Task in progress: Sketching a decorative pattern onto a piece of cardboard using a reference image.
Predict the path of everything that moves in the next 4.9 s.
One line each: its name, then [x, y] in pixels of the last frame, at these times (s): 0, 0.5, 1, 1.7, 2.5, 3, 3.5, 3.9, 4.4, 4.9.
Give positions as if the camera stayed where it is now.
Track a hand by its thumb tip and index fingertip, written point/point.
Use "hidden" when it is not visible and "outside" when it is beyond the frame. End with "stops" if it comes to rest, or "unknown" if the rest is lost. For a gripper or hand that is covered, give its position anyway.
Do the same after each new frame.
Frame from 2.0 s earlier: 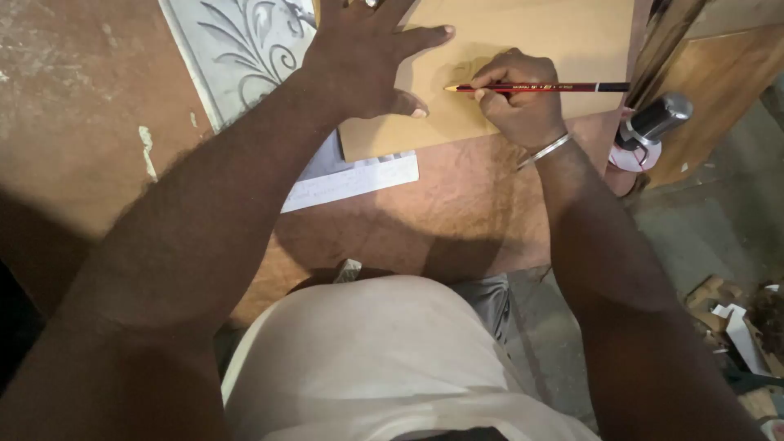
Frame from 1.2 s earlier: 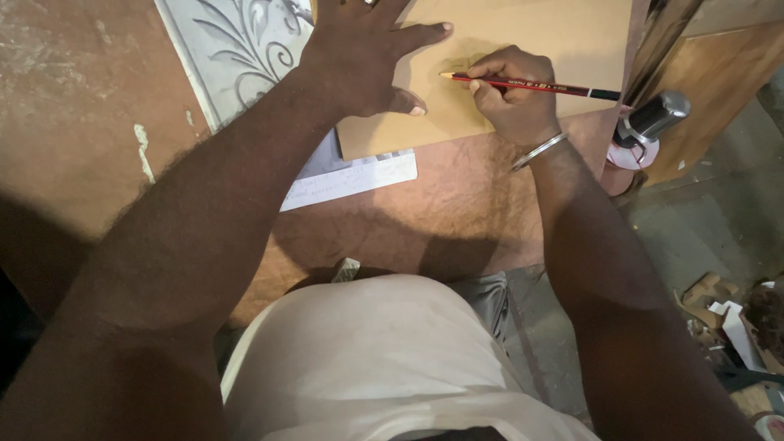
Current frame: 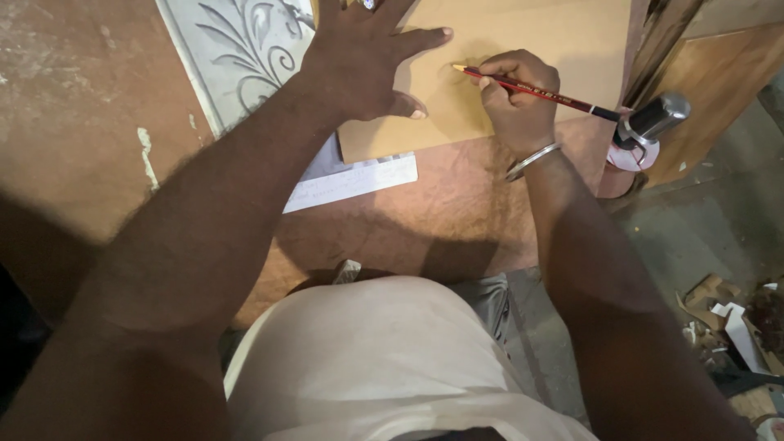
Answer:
red pencil: [535, 92] [532, 92] [529, 92] [531, 87] [531, 84] [530, 85] [532, 85] [532, 85] [541, 84] [479, 149]
tan cardboard sheet: [488, 38] [488, 38] [488, 38] [488, 38] [488, 38] [488, 38] [488, 38] [488, 38] [488, 38] [477, 8]
left hand: [417, 120]/[444, 33] [417, 121]/[443, 31] [417, 119]/[444, 30] [416, 121]/[440, 29] [415, 119]/[438, 27] [417, 119]/[439, 29] [416, 120]/[441, 27] [418, 119]/[443, 27] [418, 120]/[445, 31] [440, 82]/outside
right hand: [485, 76]/[487, 73] [482, 74]/[485, 69] [475, 76]/[480, 73] [476, 86]/[478, 79] [474, 86]/[477, 81] [477, 75]/[478, 68] [480, 73]/[481, 68] [478, 82]/[478, 76] [483, 89]/[483, 84] [439, 193]/[435, 189]

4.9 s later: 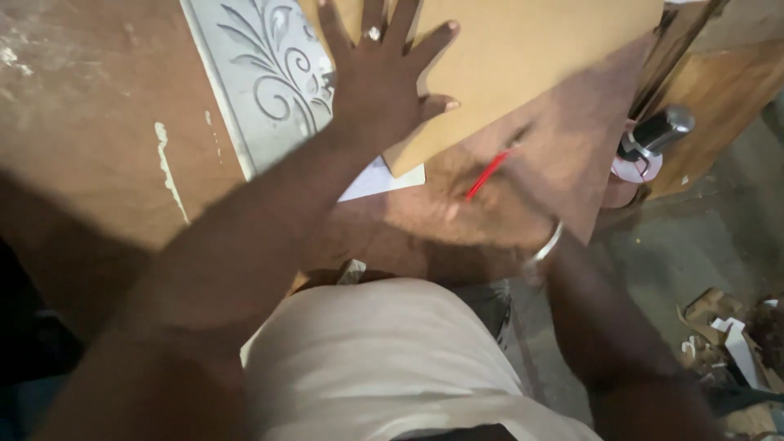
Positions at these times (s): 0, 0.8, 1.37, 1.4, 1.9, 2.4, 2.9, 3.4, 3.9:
tan cardboard sheet: [490, 43] [444, 21] [427, 62] stops
small whitish eraser: [353, 272] [353, 272] hidden hidden hidden [416, 201] [488, 77] [474, 84] [474, 79]
left hand: [455, 108]/[452, 25] [447, 95]/[426, 11] [450, 89]/[425, 9] [451, 86]/[425, 7] [445, 91]/[418, 18] [449, 80]/[414, 31] [454, 87]/[424, 24] [450, 93]/[427, 17] [451, 98]/[429, 16]
right hand: [454, 211]/[450, 207] [350, 280]/[328, 256] [316, 293]/[289, 287] [313, 297]/[286, 290] [339, 282]/[307, 282] [426, 207]/[429, 188] [503, 87]/[496, 64] [478, 90]/[476, 71] [479, 84]/[477, 69]

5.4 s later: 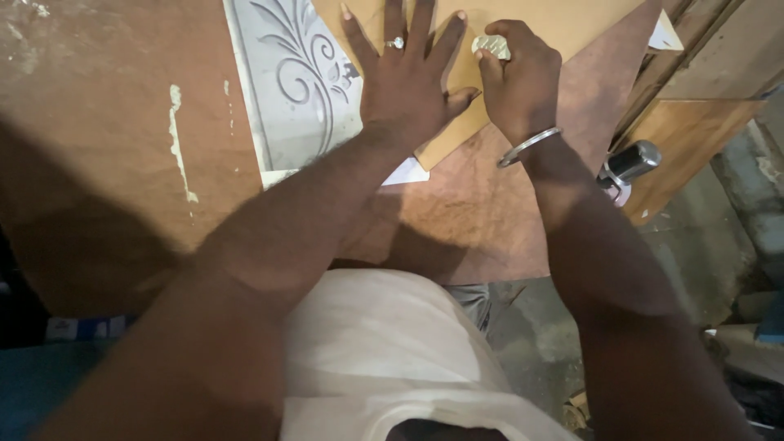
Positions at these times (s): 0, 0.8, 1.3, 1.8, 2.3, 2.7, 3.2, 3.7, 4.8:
tan cardboard sheet: [478, 22] [478, 22] [481, 19] [441, 25] [461, 43] [438, 50] [444, 41] stops
printed floral reference sheet: [314, 78] [314, 78] [314, 78] [314, 78] [287, 111] [276, 122] [263, 118] stops
small whitish eraser: [491, 47] [492, 54] [516, 72] [517, 67] [463, 151] [376, 262] [366, 267] stops
left hand: [471, 95]/[455, 14] [474, 96]/[456, 12] [470, 93]/[457, 19] [476, 179]/[492, 136] [443, 145]/[461, 83] [452, 126]/[454, 66] stops
right hand: [480, 52]/[493, 30] [485, 54]/[491, 36] [511, 81]/[522, 57] [517, 76]/[528, 52] [468, 162]/[474, 141] [385, 273]/[371, 250] [405, 303]/[397, 285] [392, 300]/[398, 282] [488, 257]/[493, 254]

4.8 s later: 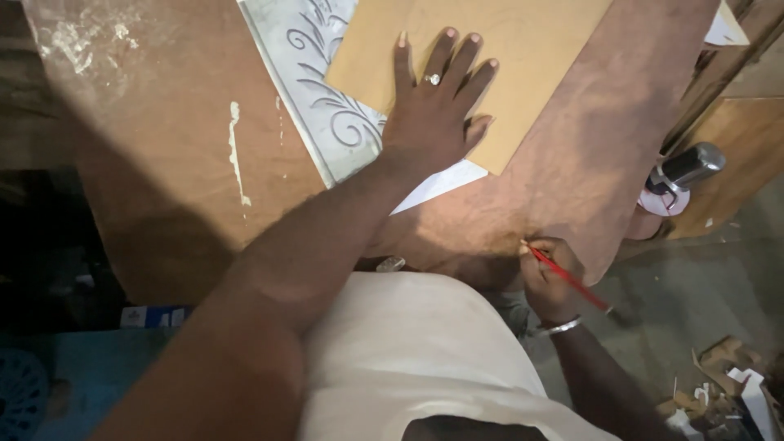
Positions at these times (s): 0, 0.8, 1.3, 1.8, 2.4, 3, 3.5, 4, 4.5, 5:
red pencil: [567, 278] [500, 177] [554, 199] [579, 197] [511, 181] [522, 143] [517, 148] [522, 158] [622, 100] [603, 94]
tan cardboard sheet: [484, 37] [492, 1] [585, 25] [547, 44] [515, 27] [537, 13] [527, 24] [527, 14] [535, 24] [535, 24]
printed floral reference sheet: [327, 98] [327, 98] [413, 52] [423, 49] [376, 60] stops
left hand: [487, 121]/[490, 60] [484, 116]/[479, 70] [481, 103]/[478, 74] [498, 114]/[495, 69] [485, 106]/[492, 75] [476, 139]/[487, 100] [485, 129]/[502, 78] stops
right hand: [522, 250]/[528, 247] [486, 157]/[505, 132] [544, 176]/[557, 153] [564, 178]/[568, 165] [488, 175]/[513, 140] [500, 138]/[531, 97] [494, 138]/[522, 103] [506, 134]/[524, 108] [580, 65]/[567, 55] [567, 64]/[574, 60]

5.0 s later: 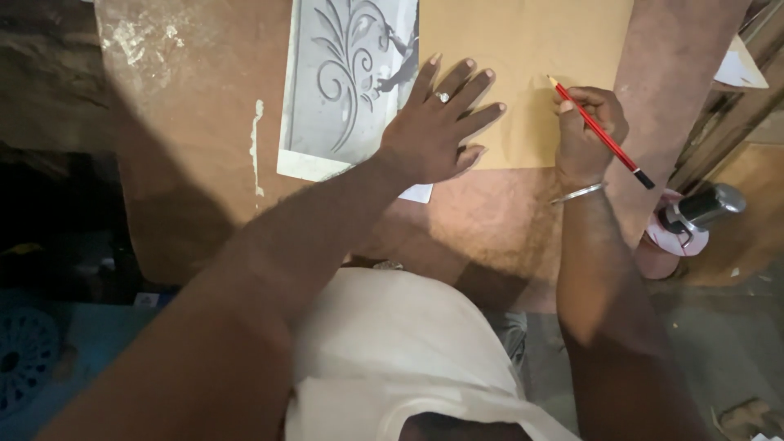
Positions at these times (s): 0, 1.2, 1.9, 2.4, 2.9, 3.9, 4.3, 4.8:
right hand: [566, 98]/[574, 95] [573, 115]/[576, 113] [570, 122]/[575, 120] stops

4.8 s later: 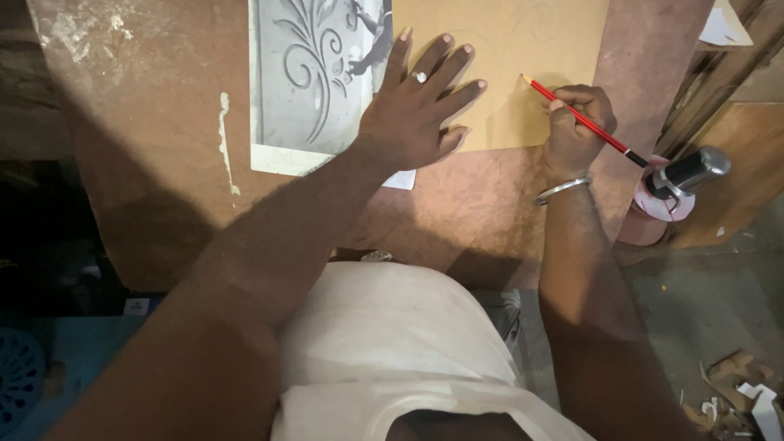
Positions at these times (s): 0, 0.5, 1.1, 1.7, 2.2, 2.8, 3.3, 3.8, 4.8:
right hand: [557, 99]/[562, 98] [557, 104]/[559, 101] [558, 102]/[561, 97] [556, 99]/[558, 96] [557, 98]/[559, 94] [557, 97]/[559, 93] [556, 102]/[559, 98] [555, 96]/[559, 94] [572, 89]/[576, 84]

